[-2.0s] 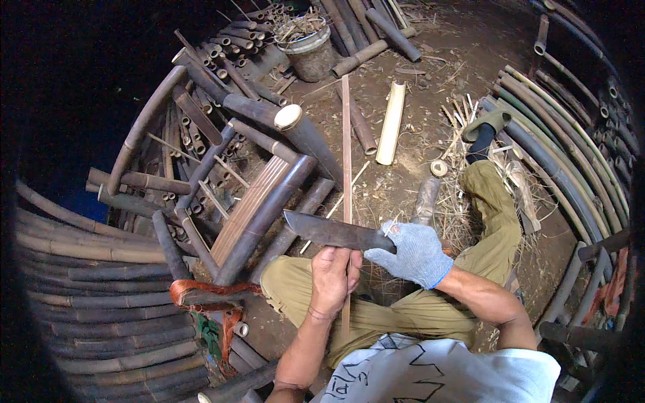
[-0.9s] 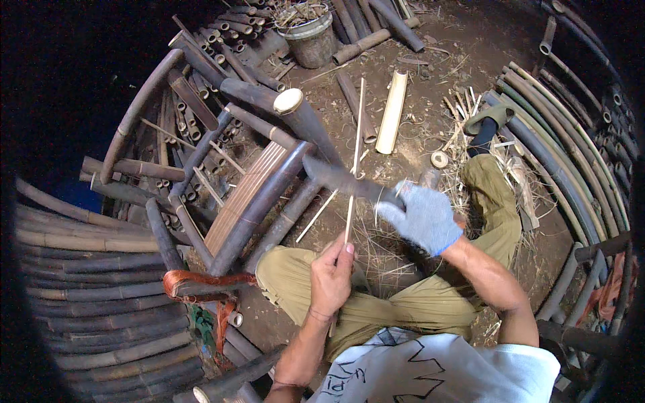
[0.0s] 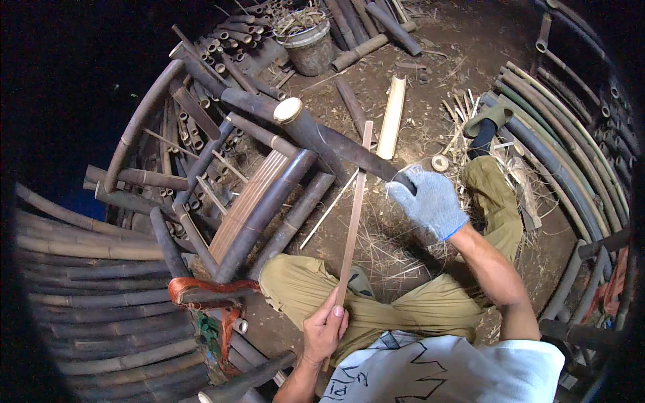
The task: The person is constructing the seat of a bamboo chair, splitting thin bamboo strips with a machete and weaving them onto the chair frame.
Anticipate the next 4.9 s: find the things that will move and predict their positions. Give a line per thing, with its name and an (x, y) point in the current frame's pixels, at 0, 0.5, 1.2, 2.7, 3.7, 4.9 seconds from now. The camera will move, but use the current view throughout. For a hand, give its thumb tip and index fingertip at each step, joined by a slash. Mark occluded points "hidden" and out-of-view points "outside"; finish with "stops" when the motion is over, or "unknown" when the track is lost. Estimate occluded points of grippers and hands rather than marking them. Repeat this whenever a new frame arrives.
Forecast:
machete with wooden handle: (373, 164) (370, 191) (428, 194) (434, 199) (424, 209) (424, 209)
thin brown bamboo slat: (353, 224) (347, 230) (247, 165) (239, 197) (231, 206) (247, 202)
left hand: (340, 306)/(339, 285) (328, 308)/(323, 289) (223, 194)/(229, 204) (267, 153)/(266, 163) (257, 188)/(247, 173) (247, 177)/(253, 184)
right hand: (387, 187)/(402, 183) (392, 210)/(407, 200) (438, 209)/(447, 202) (439, 219)/(451, 207) (233, 177)/(238, 174) (307, 111)/(307, 110)

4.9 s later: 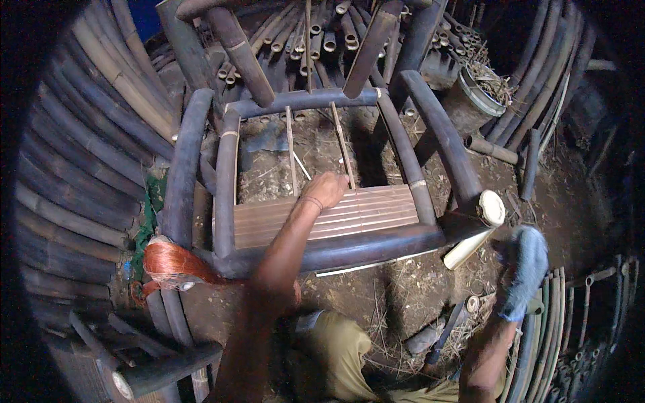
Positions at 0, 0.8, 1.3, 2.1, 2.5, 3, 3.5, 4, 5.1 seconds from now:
left hand: (350, 177)/(342, 184) (351, 188)/(346, 193) (350, 188)/(347, 194) (308, 232)/(292, 224) (380, 347)/(369, 342) (280, 183)/(279, 180) (312, 189)/(309, 196) (301, 184)/(304, 190) (297, 196)/(294, 204)
right hand: (509, 241)/(508, 239) (389, 219)/(392, 224) (404, 209)/(422, 215) (475, 295)/(495, 284) (335, 248)/(341, 262) (385, 135)/(386, 138) (325, 192)/(326, 193) (303, 198)/(310, 193) (347, 136)/(360, 158)

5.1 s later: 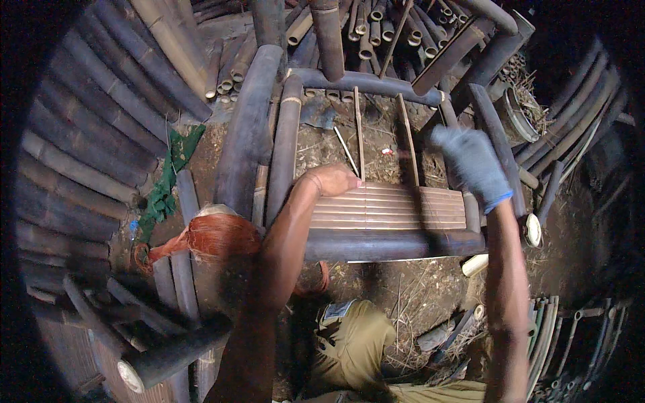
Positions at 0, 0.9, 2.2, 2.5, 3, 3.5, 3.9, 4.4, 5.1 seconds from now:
machete with wooden handle: (455, 337) (455, 337) (448, 337) (509, 342) (477, 340) (488, 345) (488, 360) (526, 371) (506, 351)
wide half-split bamboo section: (476, 265) (476, 265) (515, 284) (525, 317) (463, 361) (480, 328) (478, 321) (518, 316) (508, 356)
left hand: (360, 181)/(351, 188) (411, 195)/(409, 192) (482, 304)/(479, 298) (449, 350)/(450, 338) (420, 346)/(424, 339) (490, 336)/(487, 316) (494, 319)/(496, 305) (531, 306)/(536, 296) (492, 363)/(501, 357)
right hand: (439, 136)/(443, 159) (400, 363)/(400, 362) (439, 358)/(439, 360) (494, 350)/(491, 350) (470, 338)/(471, 331) (470, 361)/(475, 355) (483, 370)/(500, 361) (504, 390)/(520, 381) (486, 392)/(494, 377)

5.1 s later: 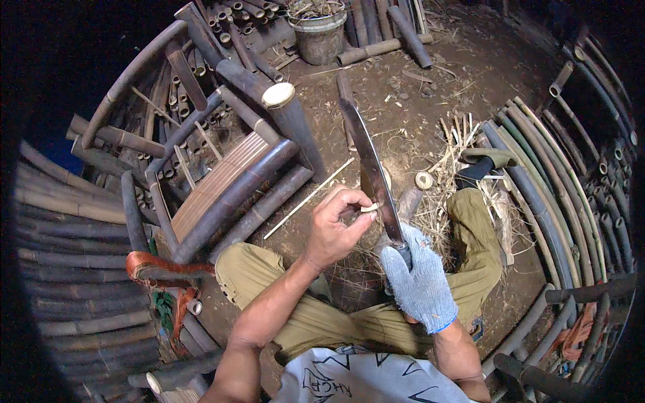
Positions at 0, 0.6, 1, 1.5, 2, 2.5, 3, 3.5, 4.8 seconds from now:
machete with wooden handle: (381, 191) (377, 200) (377, 203) (387, 215) (385, 192) (375, 199) (372, 197) (386, 207) (371, 180)
wide half-split bamboo section: (377, 193) (379, 201) (382, 203) (383, 190) (372, 201) (375, 205) (378, 199) (373, 219) (404, 156)
left hand: (371, 216)/(365, 203) (370, 224)/(369, 215) (373, 228)/(369, 217) (373, 215)/(367, 205) (367, 226)/(367, 214) (366, 229)/(366, 218) (364, 226)/(364, 210) (434, 162)/(430, 131) (361, 190)/(357, 176)
right hand: (385, 253)/(396, 228) (382, 263)/(393, 236) (382, 265)/(394, 237) (392, 282)/(403, 257) (397, 259)/(402, 236) (386, 262)/(394, 238) (384, 258)/(393, 240) (383, 227)/(397, 225) (378, 232)/(386, 216)

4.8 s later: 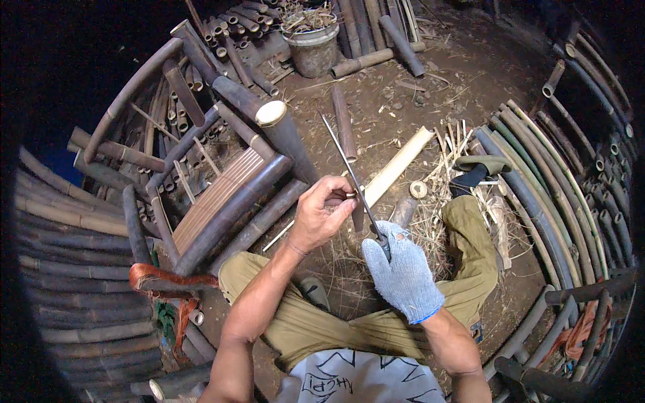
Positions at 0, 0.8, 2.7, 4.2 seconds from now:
machete with wooden handle: (360, 193) (364, 197) (341, 220) (364, 178)
thin bamboo slat with pale inner face: (357, 212) (360, 216) (333, 192) (343, 210)
left hand: (351, 203)/(347, 190) (349, 204)/(338, 176) (326, 254)/(328, 247) (325, 296)/(327, 277)
right hand: (367, 243)/(375, 228) (375, 246)/(384, 247) (358, 238)/(378, 234) (377, 201)/(390, 204)

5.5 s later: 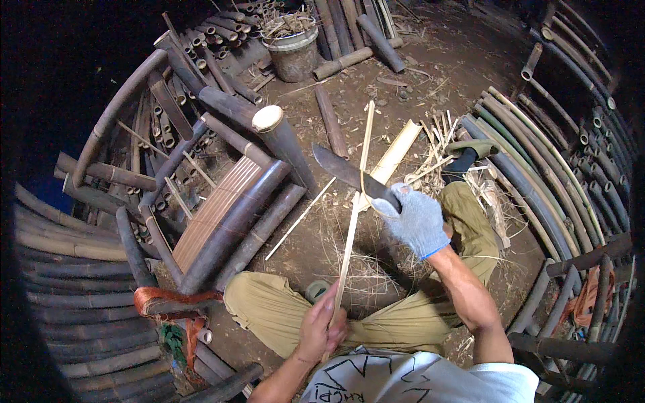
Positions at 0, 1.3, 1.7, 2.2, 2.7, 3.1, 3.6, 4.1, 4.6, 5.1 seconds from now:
machete with wooden handle: (367, 184) (336, 213) (428, 120) (377, 189) (341, 238) (375, 173) (336, 246) (370, 164) (330, 250) (372, 172)
thin bamboo slat with pale inner face: (352, 227) (324, 222) (323, 251) (340, 287) (330, 220) (347, 235) (319, 218) (340, 240) (326, 223) (340, 259)
left hand: (330, 302)/(341, 283) (320, 293)/(322, 276) (304, 344)/(311, 329) (336, 250)/(344, 235) (326, 260)/(333, 260) (330, 299)/(334, 285) (316, 266)/(324, 253) (331, 303)/(331, 282) (311, 263)/(327, 252) (314, 305)/(331, 289)
right hand: (378, 201)/(395, 198) (348, 225)/(367, 219) (418, 147)/(425, 162) (359, 198)/(358, 211) (359, 251)/(380, 241) (386, 196)/(402, 197) (356, 258)/(375, 247) (386, 182)/(402, 189) (351, 261)/(374, 250) (387, 192)/(403, 194)

